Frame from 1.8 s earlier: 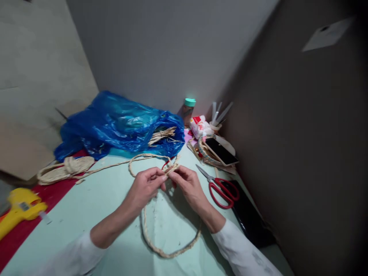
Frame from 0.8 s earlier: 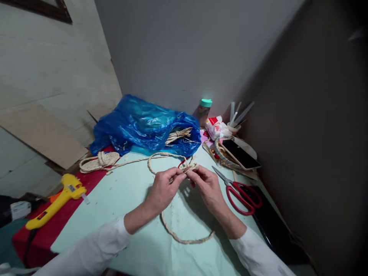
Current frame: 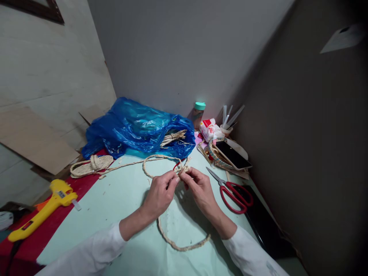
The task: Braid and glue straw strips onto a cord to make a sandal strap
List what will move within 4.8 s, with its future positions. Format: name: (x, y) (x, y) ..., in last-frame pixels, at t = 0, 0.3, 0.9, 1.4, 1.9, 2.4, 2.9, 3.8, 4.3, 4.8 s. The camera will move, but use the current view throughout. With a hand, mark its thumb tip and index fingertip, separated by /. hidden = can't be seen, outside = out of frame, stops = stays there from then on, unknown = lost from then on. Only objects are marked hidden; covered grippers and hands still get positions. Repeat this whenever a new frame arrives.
left hand: (178, 177)/(175, 188) (179, 177)/(175, 189) (179, 177)/(177, 191) (179, 177)/(178, 191) (184, 179)/(186, 188) (183, 179)/(184, 184) (184, 176)/(190, 175) (185, 176)/(183, 185) (184, 176)/(186, 189) (183, 177)/(182, 190)
right hand: (181, 174)/(180, 178) (181, 174)/(180, 179) (184, 173)/(183, 180) (185, 182)/(178, 177) (185, 182)/(179, 176) (185, 182)/(176, 175) (186, 172)/(182, 169) (188, 172)/(185, 174) (185, 177)/(187, 184) (184, 178)/(184, 182)

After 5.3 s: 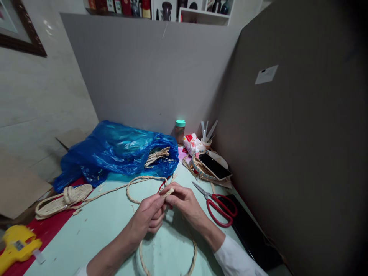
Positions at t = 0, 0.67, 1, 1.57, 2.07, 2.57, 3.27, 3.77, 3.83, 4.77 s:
braided straw cord: (168, 192) (172, 195) (174, 195) (174, 196) (173, 197) (173, 197) (174, 195) (167, 201) (167, 202) (169, 199)
left hand: (167, 196)/(162, 208) (172, 197)/(171, 210) (175, 196)/(178, 202) (176, 196)/(180, 199) (175, 196)/(180, 204) (172, 198)/(175, 213) (174, 194)/(176, 213) (167, 195)/(166, 208) (166, 195)/(166, 208) (168, 211)/(170, 202)
right hand: (165, 198)/(161, 198) (172, 194)/(166, 201) (173, 194)/(166, 202) unknown

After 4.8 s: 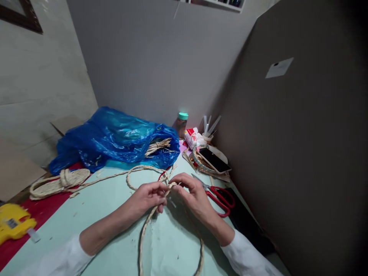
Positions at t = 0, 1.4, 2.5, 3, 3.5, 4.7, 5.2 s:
braided straw cord: (170, 186) (169, 195) hidden hidden (167, 189) (194, 228) (231, 181)
left hand: (169, 198)/(170, 190) (169, 203)/(167, 212) outside outside (3, 258)/(20, 234) (111, 105)/(122, 118) (97, 99)/(105, 116)
right hand: (175, 185)/(171, 185) (175, 186)/(178, 187) unknown

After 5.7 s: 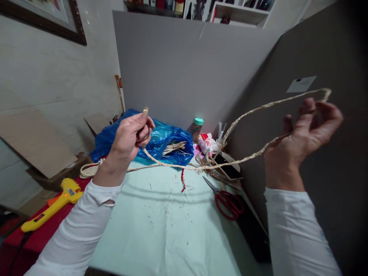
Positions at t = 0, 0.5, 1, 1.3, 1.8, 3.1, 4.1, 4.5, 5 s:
braided straw cord: (253, 156) (188, 197) (190, 199) (217, 209) (233, 228) (213, 186) (210, 163) stops
blue plastic bag: (155, 140) (155, 140) (155, 140) (155, 140) (155, 140) (155, 140) (144, 137) stops
left hand: (151, 112)/(152, 128) (143, 108)/(146, 125) (140, 106)/(142, 123) (144, 108)/(147, 124) (156, 122)/(158, 128) (172, 150)/(172, 163) (172, 163)/(173, 163) (165, 147)/(168, 139) (174, 157)/(173, 152)
right hand: (307, 116)/(319, 105) (187, 170)/(180, 165) (196, 172)/(185, 165) (225, 158)/(215, 153) (237, 163)/(234, 157) (206, 150)/(204, 139) (180, 151)/(181, 145) (178, 157)/(179, 151) (178, 152)/(179, 148)

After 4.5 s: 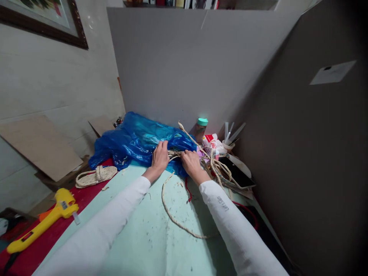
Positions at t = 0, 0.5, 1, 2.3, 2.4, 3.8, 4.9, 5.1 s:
flat straw strip: hidden hidden hidden hidden hidden hidden (194, 169) (185, 188)
left hand: (167, 151)/(170, 142) (176, 161)/(175, 156) (170, 160)/(173, 154) (169, 162)/(170, 149) (169, 162)/(172, 148) (170, 161)/(176, 151) (173, 168)/(177, 162) (175, 163)/(177, 158)
right hand: (181, 161)/(182, 155) (181, 155)/(182, 151) (185, 151)/(185, 152) stops

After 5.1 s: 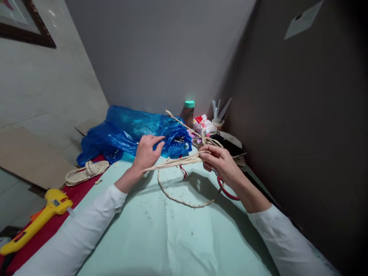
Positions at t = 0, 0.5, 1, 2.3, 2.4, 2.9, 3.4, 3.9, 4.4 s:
flat straw strip: (175, 163) (173, 192) (181, 194) (180, 174) (182, 172) (180, 179) (181, 173) (177, 153) (173, 157)
red-handled scissors: (225, 186) (225, 186) (225, 186) (225, 186) (225, 186) (224, 180) (226, 175) (232, 170) (202, 183)
left hand: (164, 144)/(167, 140) (186, 172)/(187, 176) (192, 185)/(192, 191) (181, 174)/(181, 183) (181, 172)/(181, 182) (213, 186)/(208, 186) (207, 177)/(206, 174) (181, 153)/(184, 159) (174, 157)/(179, 166)
right hand: (200, 154)/(199, 156) (186, 164)/(185, 167) (189, 162)/(182, 161) (184, 172)/(178, 173) (190, 166)/(184, 165) (235, 185)/(235, 183) (243, 182)/(236, 178) (218, 180)/(218, 163) (190, 186)/(191, 172)

